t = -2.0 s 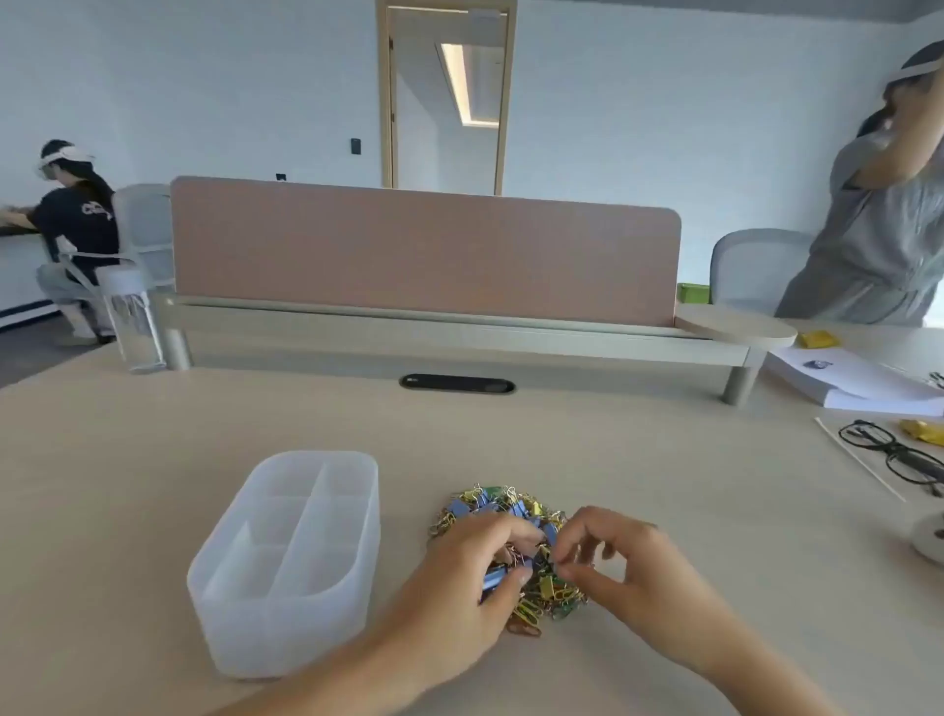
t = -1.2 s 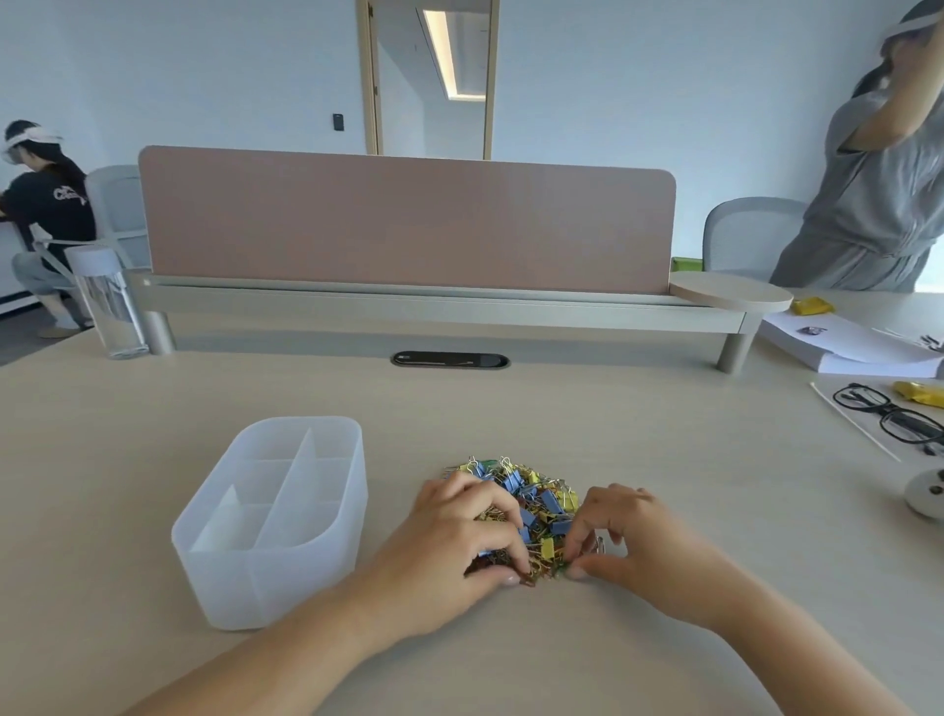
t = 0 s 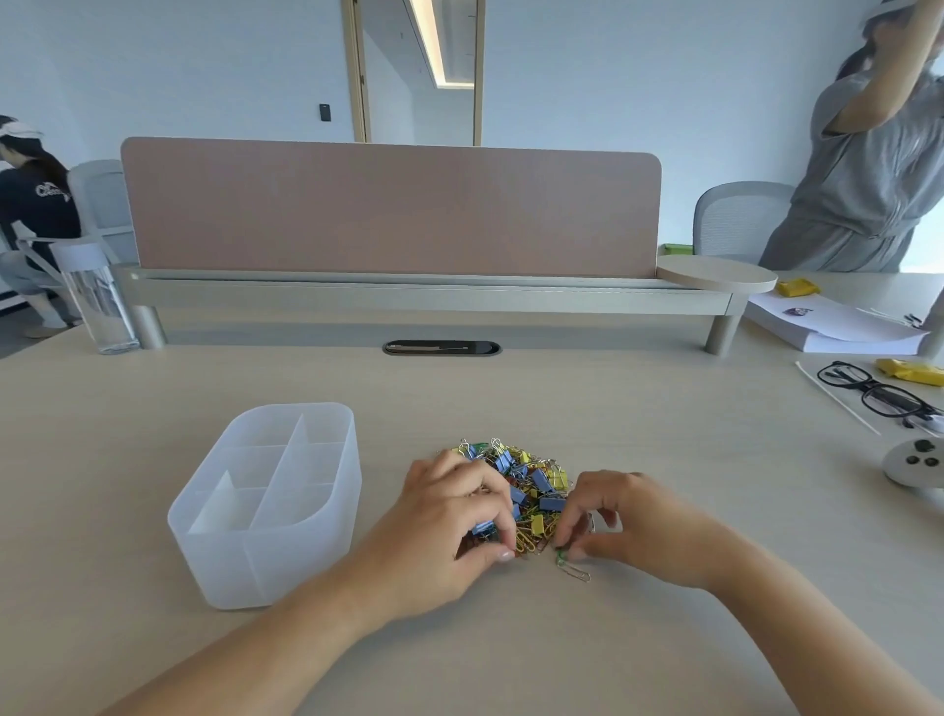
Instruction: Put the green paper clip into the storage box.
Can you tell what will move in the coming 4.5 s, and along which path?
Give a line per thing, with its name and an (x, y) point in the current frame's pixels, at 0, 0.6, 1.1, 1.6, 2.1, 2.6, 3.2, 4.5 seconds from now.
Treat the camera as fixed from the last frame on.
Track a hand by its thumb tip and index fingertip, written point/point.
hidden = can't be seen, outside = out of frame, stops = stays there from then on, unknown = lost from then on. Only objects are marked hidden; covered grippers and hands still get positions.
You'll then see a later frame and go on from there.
green paper clip: (562, 555) (564, 553) (581, 507) (575, 500) (553, 504) (551, 502) (550, 500) (540, 500)
left hand: (517, 545)/(510, 544) (514, 552)/(517, 534) (512, 547)/(525, 529) (507, 536)/(507, 537) (504, 543)/(507, 533) (505, 539)/(509, 526) (513, 529)/(501, 524) (492, 533)/(509, 530)
right hand: (565, 553)/(555, 544) (570, 547)/(569, 542) (585, 505)/(566, 502) (581, 501)/(577, 503) (557, 504)/(554, 509) (531, 518)/(527, 516) (554, 500)/(555, 504) (548, 502)/(541, 500)

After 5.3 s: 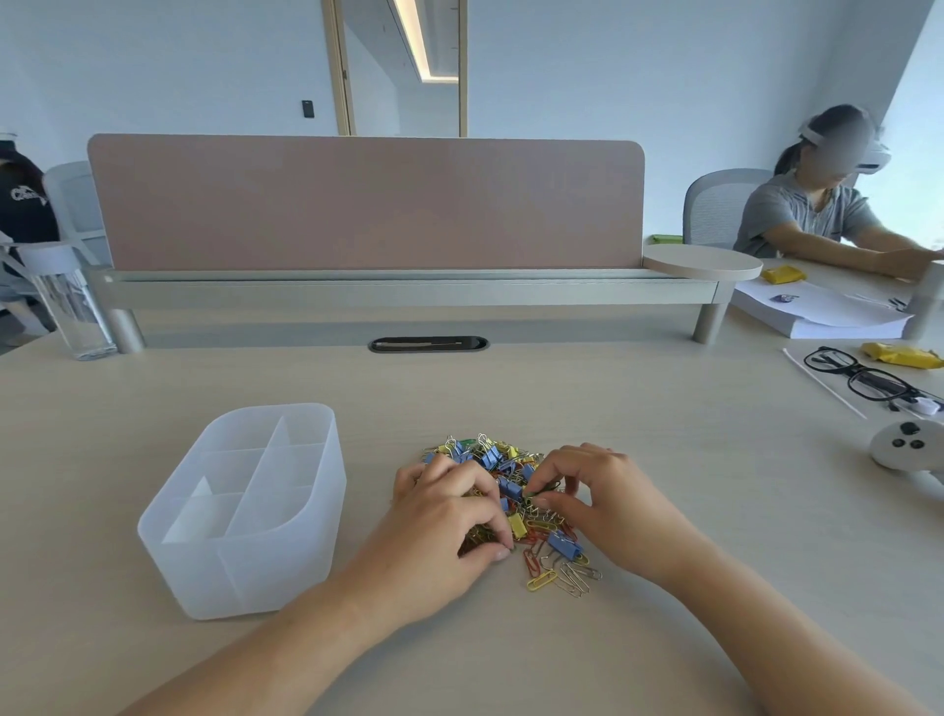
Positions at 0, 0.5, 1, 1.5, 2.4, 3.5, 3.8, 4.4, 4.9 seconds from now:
green paper clip: (527, 495) (527, 493) (525, 493) (468, 463) (260, 467) hidden hidden hidden hidden
yellow paper clip: (541, 580) (541, 580) (541, 580) (541, 580) (541, 580) (541, 580) (541, 580) (526, 579) (522, 535)
left hand: (512, 547)/(509, 541) (509, 546)/(503, 534) (503, 511)/(500, 523) (437, 440)/(456, 430) (264, 467)/(259, 471) (426, 551)/(444, 543) (451, 542)/(445, 540) (476, 537)/(485, 500) (477, 537)/(486, 535)
right hand: (533, 498)/(528, 496) (533, 499)/(528, 498) (530, 496)/(530, 500) (463, 473)/(476, 468) (273, 461)/(262, 481) (469, 557)/(456, 530) (491, 531)/(491, 521) (519, 584)/(521, 555) (520, 541)/(527, 535)

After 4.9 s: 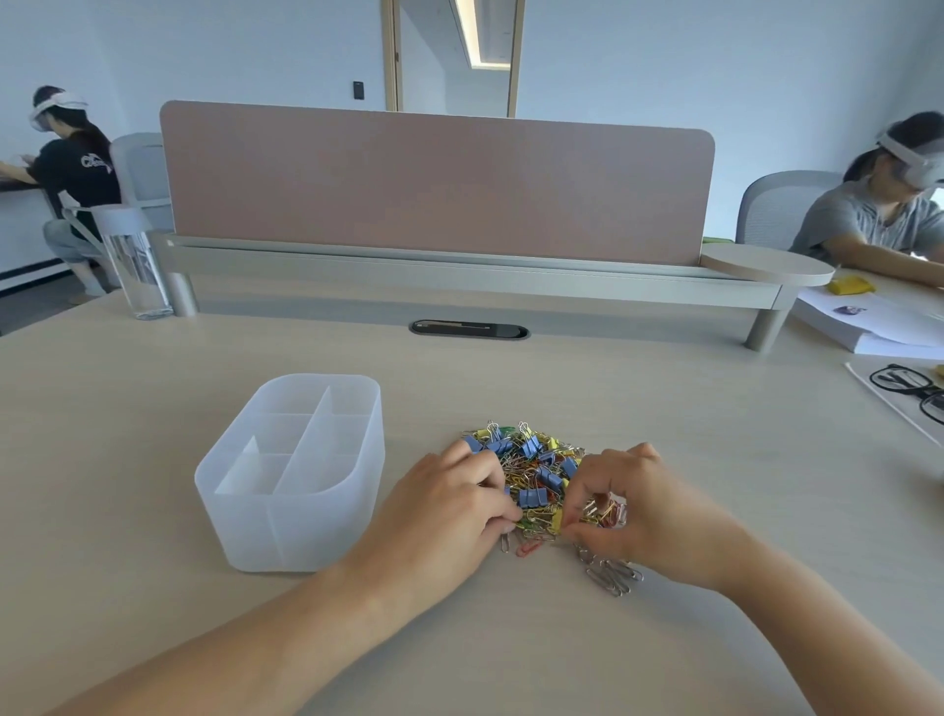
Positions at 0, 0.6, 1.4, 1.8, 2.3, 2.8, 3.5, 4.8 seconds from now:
yellow paper clip: (562, 527) (570, 496) (584, 499) hidden hidden hidden hidden (468, 402)
left hand: (516, 524)/(524, 523) (515, 504)/(514, 523) (502, 496)/(528, 491) (475, 523)/(546, 511) (501, 505)/(534, 504) (523, 518)/(537, 515) (534, 518)/(524, 511) (436, 382)/(450, 384)
right hand: (561, 533)/(568, 528) (573, 504)/(577, 501) (588, 504)/(583, 505) (569, 508)/(577, 509) (571, 506)/(577, 508) (573, 505)/(579, 508) (579, 507)/(578, 516) (467, 393)/(470, 402)

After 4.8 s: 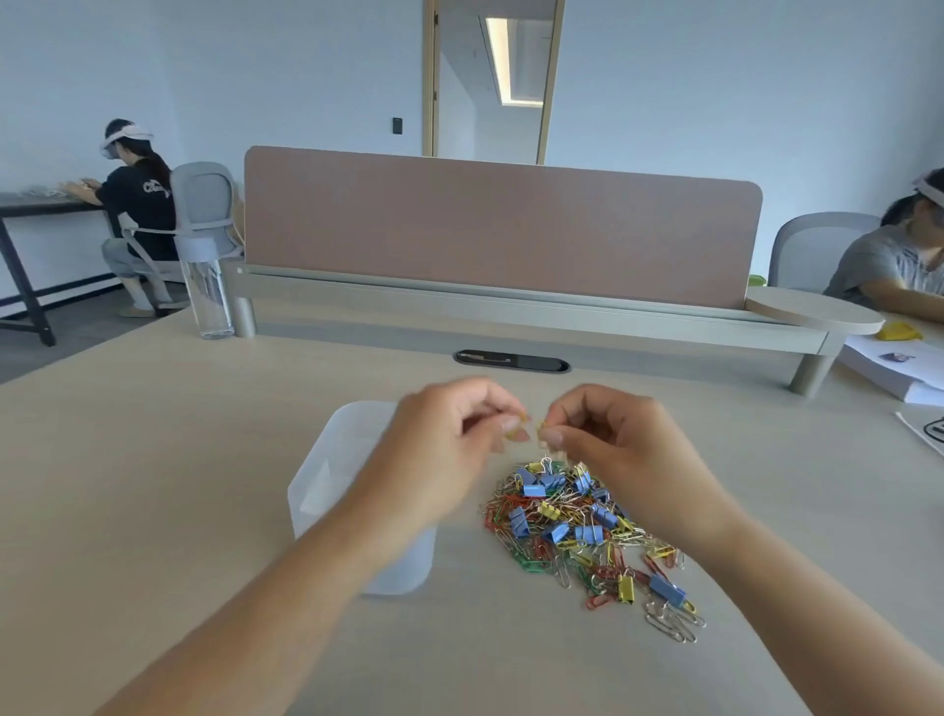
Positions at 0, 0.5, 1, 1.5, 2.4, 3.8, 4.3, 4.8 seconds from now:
yellow paper clip: (541, 440) (416, 453) hidden hidden hidden hidden hidden hidden
small bunch of yellow paper clips: (519, 431) (386, 453) hidden hidden hidden hidden hidden hidden
left hand: (510, 419)/(527, 422) (396, 438)/(400, 439) (392, 427)/(413, 411) (550, 491)/(562, 458) (552, 555)/(550, 562) (530, 530)/(587, 536) (522, 526)/(584, 525) (514, 530)/(582, 512)
right hand: (541, 431)/(545, 440) (411, 441)/(412, 446) (436, 428)/(419, 441) (569, 526)/(564, 526) (593, 576)/(593, 561) (609, 564)/(600, 556) (603, 540)/(610, 542) (598, 540)/(592, 544)

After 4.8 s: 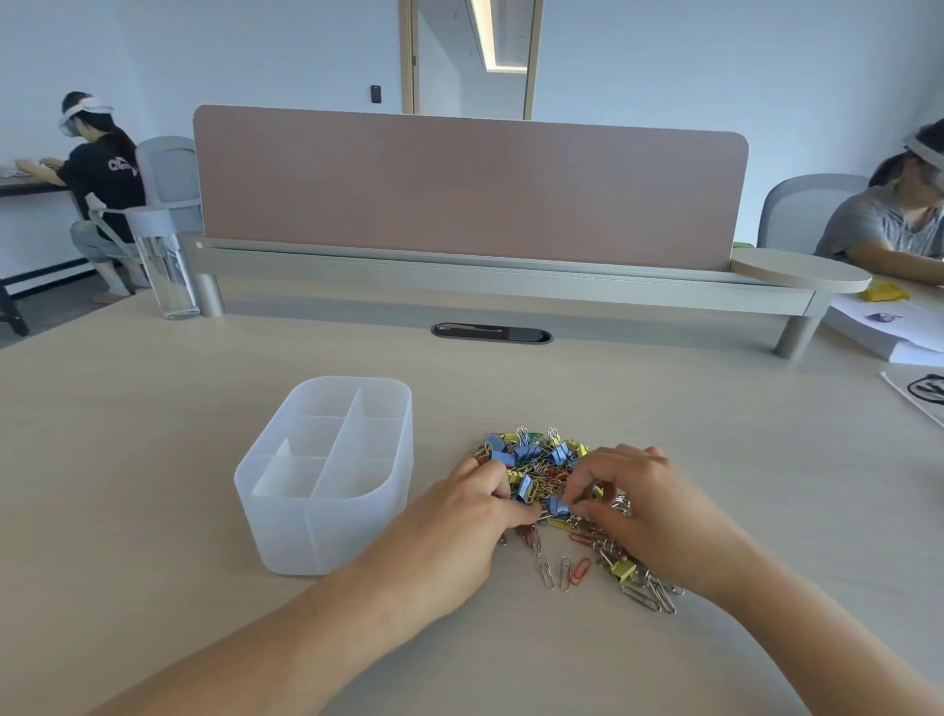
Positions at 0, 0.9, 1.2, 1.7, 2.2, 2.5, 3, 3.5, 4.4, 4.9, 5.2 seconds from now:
bunch of green paper clips: hidden (491, 535) (491, 535) (498, 533) hidden hidden hidden (442, 400) (325, 424) (312, 430) (327, 439)
green paper clip: hidden (543, 526) hidden hidden hidden hidden hidden hidden (358, 424) (369, 471) (361, 493)
left hand: (487, 504)/(557, 483) (481, 494)/(508, 482) (453, 526)/(478, 522) (490, 516)/(505, 518) (506, 509)/(511, 508) (490, 501)/(505, 508) (458, 512)/(510, 516) (458, 390)/(459, 402) (352, 411)/(351, 422) (334, 417)/(333, 425) (353, 428)/(352, 437)
right hand: (573, 512)/(566, 516) (545, 517)/(539, 519) (551, 527)/(543, 528) (571, 529)/(566, 540) (566, 492)/(565, 497) (567, 497)/(566, 506) (561, 498)/(560, 507) (511, 424)/(513, 431) (347, 412)/(353, 412) (315, 473)/(331, 451) (367, 421)/(376, 438)

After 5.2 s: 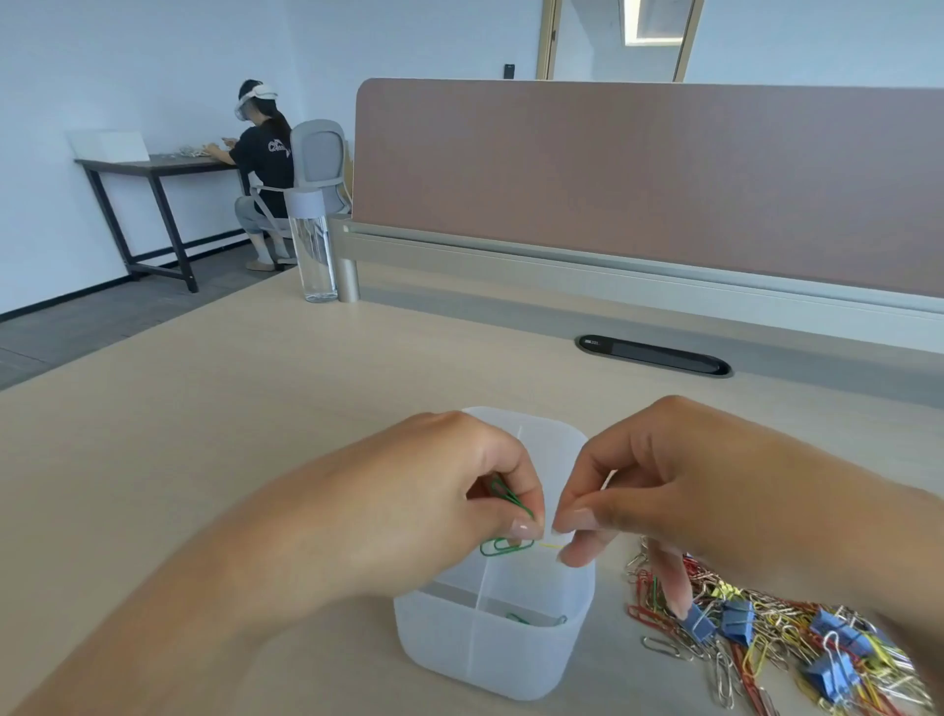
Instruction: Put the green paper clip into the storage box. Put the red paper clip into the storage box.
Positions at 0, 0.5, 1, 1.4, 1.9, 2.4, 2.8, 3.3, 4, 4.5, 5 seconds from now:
bunch of green paper clips: (509, 524) (516, 616) hidden hidden hidden hidden hidden hidden hidden hidden hidden
red paper clip: outside outside outside outside outside (921, 677) outside outside outside outside outside
red paper clip: (753, 696) (753, 696) (753, 696) (753, 696) (753, 696) (753, 696) (757, 705) (754, 709) (776, 663) (782, 666) (786, 671)
left hand: (539, 508)/(540, 525) (599, 567)/(592, 548) (787, 565)/(748, 502) (653, 637)/(704, 603) (634, 649)/(659, 643) (758, 628)/(798, 644) (794, 679)/(816, 696) (800, 705)/(781, 697) (785, 655)/(824, 669) (787, 658)/(829, 672) (791, 664)/(838, 683)
right hand: (562, 505)/(576, 535) (558, 497)/(572, 523) (747, 537)/(757, 550) outside outside (943, 695)/(920, 688) outside outside outside outside outside

